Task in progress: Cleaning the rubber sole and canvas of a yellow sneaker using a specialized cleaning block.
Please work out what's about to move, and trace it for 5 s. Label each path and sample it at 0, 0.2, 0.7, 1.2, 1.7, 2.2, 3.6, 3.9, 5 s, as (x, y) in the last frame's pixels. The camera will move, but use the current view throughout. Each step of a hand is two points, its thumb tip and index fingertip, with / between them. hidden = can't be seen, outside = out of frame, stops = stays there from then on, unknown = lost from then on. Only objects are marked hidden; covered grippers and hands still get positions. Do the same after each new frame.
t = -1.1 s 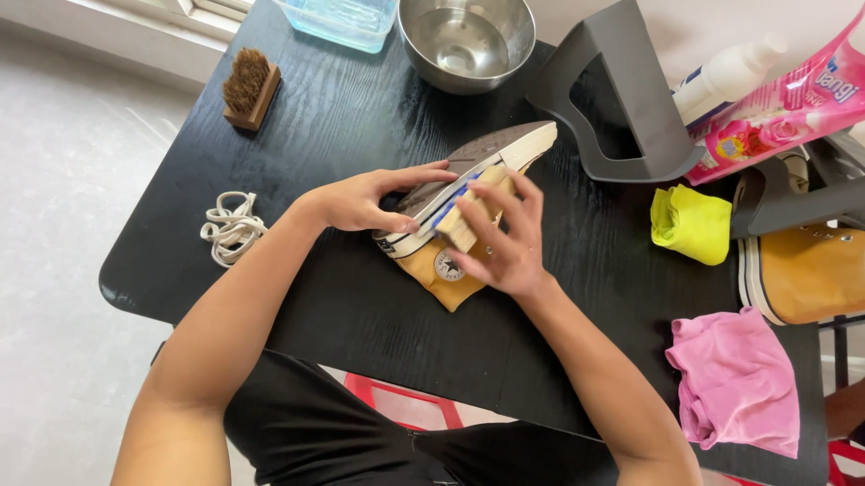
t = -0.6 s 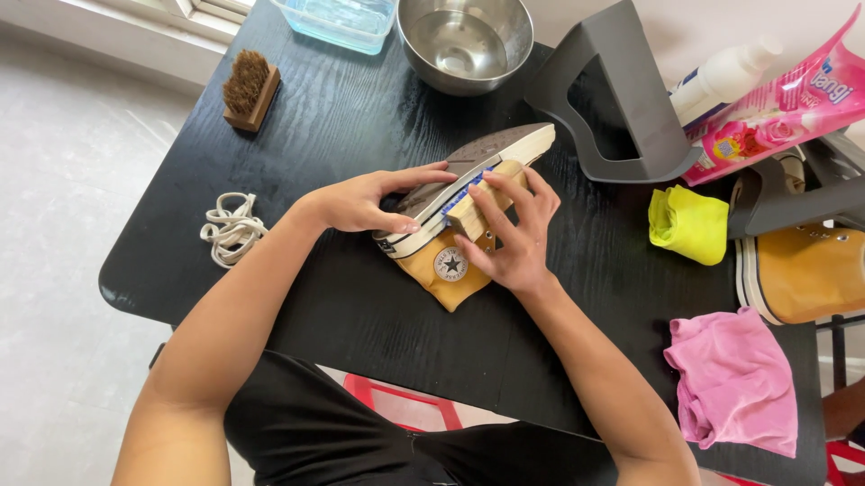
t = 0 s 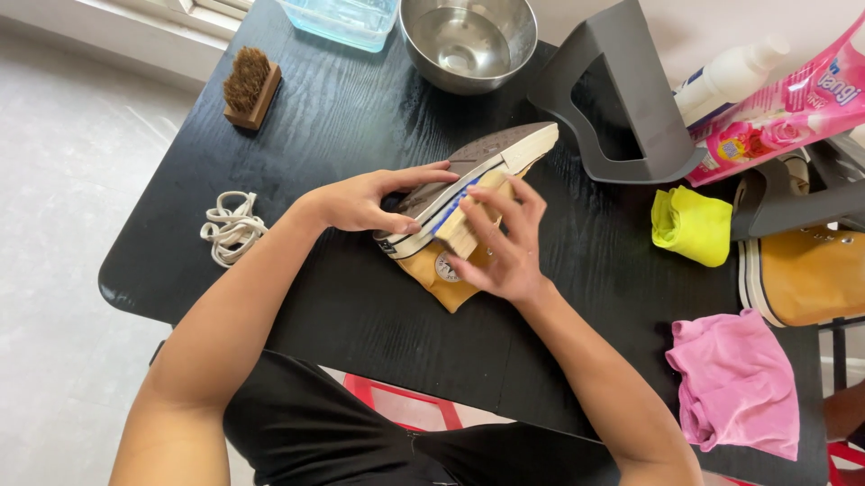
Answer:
wooden brush with blue bristles: (472, 213) (468, 216) (476, 208) (461, 222) (467, 214) (477, 207) (500, 187) (492, 192) (483, 201)
right hand: (445, 258)/(460, 205) (442, 263)/(454, 209) (448, 254)/(464, 207) (439, 274)/(472, 221) (441, 265)/(479, 222) (448, 251)/(489, 211) (462, 225)/(510, 188) (456, 231)/(498, 194) (453, 240)/(497, 200)

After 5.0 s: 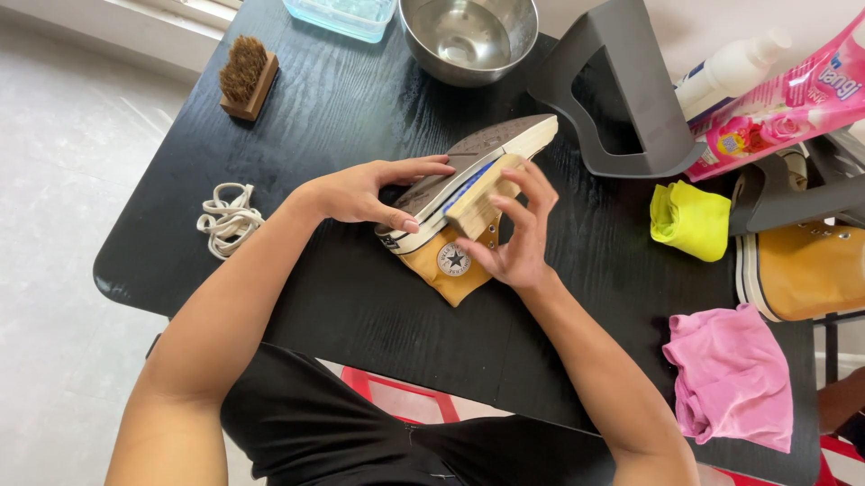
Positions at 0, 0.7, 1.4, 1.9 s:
wooden brush with blue bristles: (484, 196) (511, 174) (478, 196) (489, 188)
right hand: (453, 235)/(497, 195) (471, 203)/(512, 183) (446, 236)/(488, 197) (456, 221)/(502, 187)

